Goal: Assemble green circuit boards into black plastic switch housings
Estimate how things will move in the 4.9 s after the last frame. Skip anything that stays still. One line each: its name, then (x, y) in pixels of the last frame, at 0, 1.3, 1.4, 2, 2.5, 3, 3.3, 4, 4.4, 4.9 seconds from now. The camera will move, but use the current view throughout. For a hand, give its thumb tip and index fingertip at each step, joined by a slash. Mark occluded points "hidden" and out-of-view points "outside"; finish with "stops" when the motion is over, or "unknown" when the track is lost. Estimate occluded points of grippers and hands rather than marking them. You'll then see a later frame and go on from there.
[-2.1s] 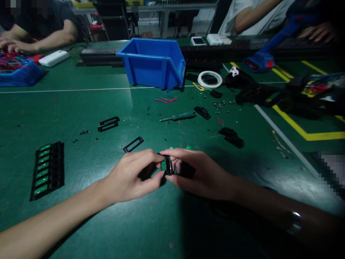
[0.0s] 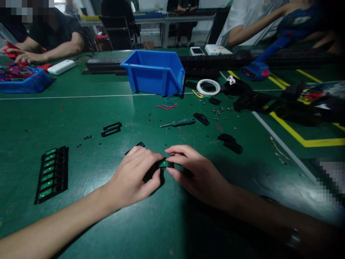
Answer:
black rectangular plastic frame: (135, 147) hidden hidden hidden hidden hidden (167, 160) (164, 159) (163, 166) (162, 166)
left hand: (160, 172)/(165, 161) (149, 155)/(160, 150) (150, 154)/(160, 150) (154, 165)/(166, 157) (158, 179)/(174, 166) (160, 183)/(174, 173) (159, 174)/(165, 155) (160, 169)/(161, 160) (161, 171)/(161, 167) (165, 172)/(160, 166)
right hand: (172, 169)/(164, 164) (172, 166)/(163, 158) (170, 168)/(163, 160) (168, 171)/(162, 163) (174, 177)/(167, 173) (173, 179)/(169, 176) (178, 158)/(178, 167) (172, 168)/(167, 161) (170, 170)/(165, 166) (170, 171)/(166, 165)

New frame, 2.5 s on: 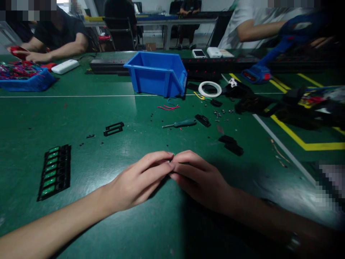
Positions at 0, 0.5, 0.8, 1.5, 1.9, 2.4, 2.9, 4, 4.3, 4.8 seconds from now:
black switch housing with green circuit board: (166, 165) (168, 164) (170, 163) (166, 162) (164, 166) (164, 166) (163, 167) (161, 160) (161, 156) (160, 156)
black rectangular plastic frame: hidden hidden (169, 161) (167, 160) (165, 166) (165, 166) (164, 167) (162, 160) (161, 156) (161, 156)
left hand: (160, 179)/(177, 167) (162, 182)/(176, 173) (161, 174)/(167, 156) (163, 169)/(164, 160) (163, 171)/(163, 167) (167, 172)/(162, 166) (165, 170)/(162, 166) (161, 164)/(162, 160) (156, 161)/(163, 152) (160, 167)/(149, 159)
right hand: (176, 177)/(170, 174) (175, 179)/(171, 176) (180, 159)/(180, 167) (174, 168)/(170, 161) (172, 170)/(167, 166) (172, 172)/(168, 166) (171, 171)/(166, 167) (172, 172)/(165, 159) (170, 172)/(165, 156) (171, 174)/(166, 156)

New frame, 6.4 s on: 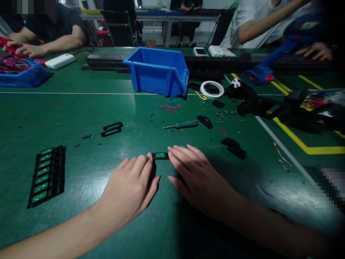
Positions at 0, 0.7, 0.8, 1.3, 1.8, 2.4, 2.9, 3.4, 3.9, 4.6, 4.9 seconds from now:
left hand: (158, 177)/(155, 159) (157, 176)/(155, 160) (157, 176)/(154, 162) (154, 171)/(152, 163) stops

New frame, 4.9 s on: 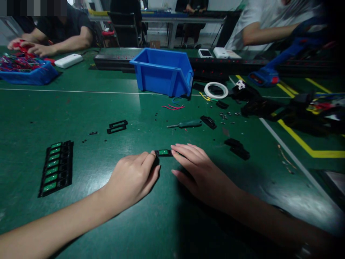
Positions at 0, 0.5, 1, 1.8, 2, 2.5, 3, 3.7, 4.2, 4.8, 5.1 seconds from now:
small shiny green film scrap: (179, 155) (179, 155) (179, 155) (179, 155) (179, 155) (179, 155) (178, 155) (177, 154) (182, 149) (188, 144) (188, 144)
left hand: (157, 168)/(156, 160) (158, 167)/(158, 157) (158, 168)/(158, 156) (159, 171)/(163, 153) stops
right hand: (176, 171)/(170, 154) (175, 171)/(171, 152) (177, 172)/(171, 153) (177, 172)/(172, 157) (177, 172)/(171, 158) (177, 172)/(171, 157) (177, 173)/(172, 157) (177, 172)/(176, 163) (176, 171)/(178, 149) (177, 172)/(172, 155) (176, 172)/(171, 156)

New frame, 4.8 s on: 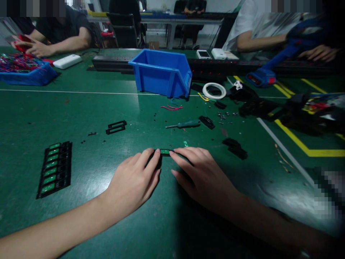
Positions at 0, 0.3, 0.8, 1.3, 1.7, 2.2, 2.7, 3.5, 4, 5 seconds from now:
black switch housing with green circuit board: (165, 152) (165, 153) (165, 152) (167, 163) (169, 168) (168, 171) stops
black rectangular plastic frame: (165, 153) (165, 153) (165, 152) (168, 164) (169, 169) (168, 171) (169, 170) stops
left hand: (157, 171)/(161, 152) (157, 171)/(162, 153) (157, 171)/(162, 152) (158, 171)/(163, 164) (162, 177)/(167, 167) (162, 178)/(166, 171) (163, 178)/(166, 169) (161, 178)/(169, 166) (159, 180)/(170, 167) (164, 180)/(169, 165)
right hand: (175, 172)/(170, 155) (175, 172)/(170, 156) (176, 172)/(170, 155) (175, 172)/(170, 163) (174, 175)/(169, 168) (175, 176)/(165, 169) (174, 176)/(166, 165) (176, 178)/(169, 167) (182, 171)/(175, 164) (177, 177)/(171, 170)

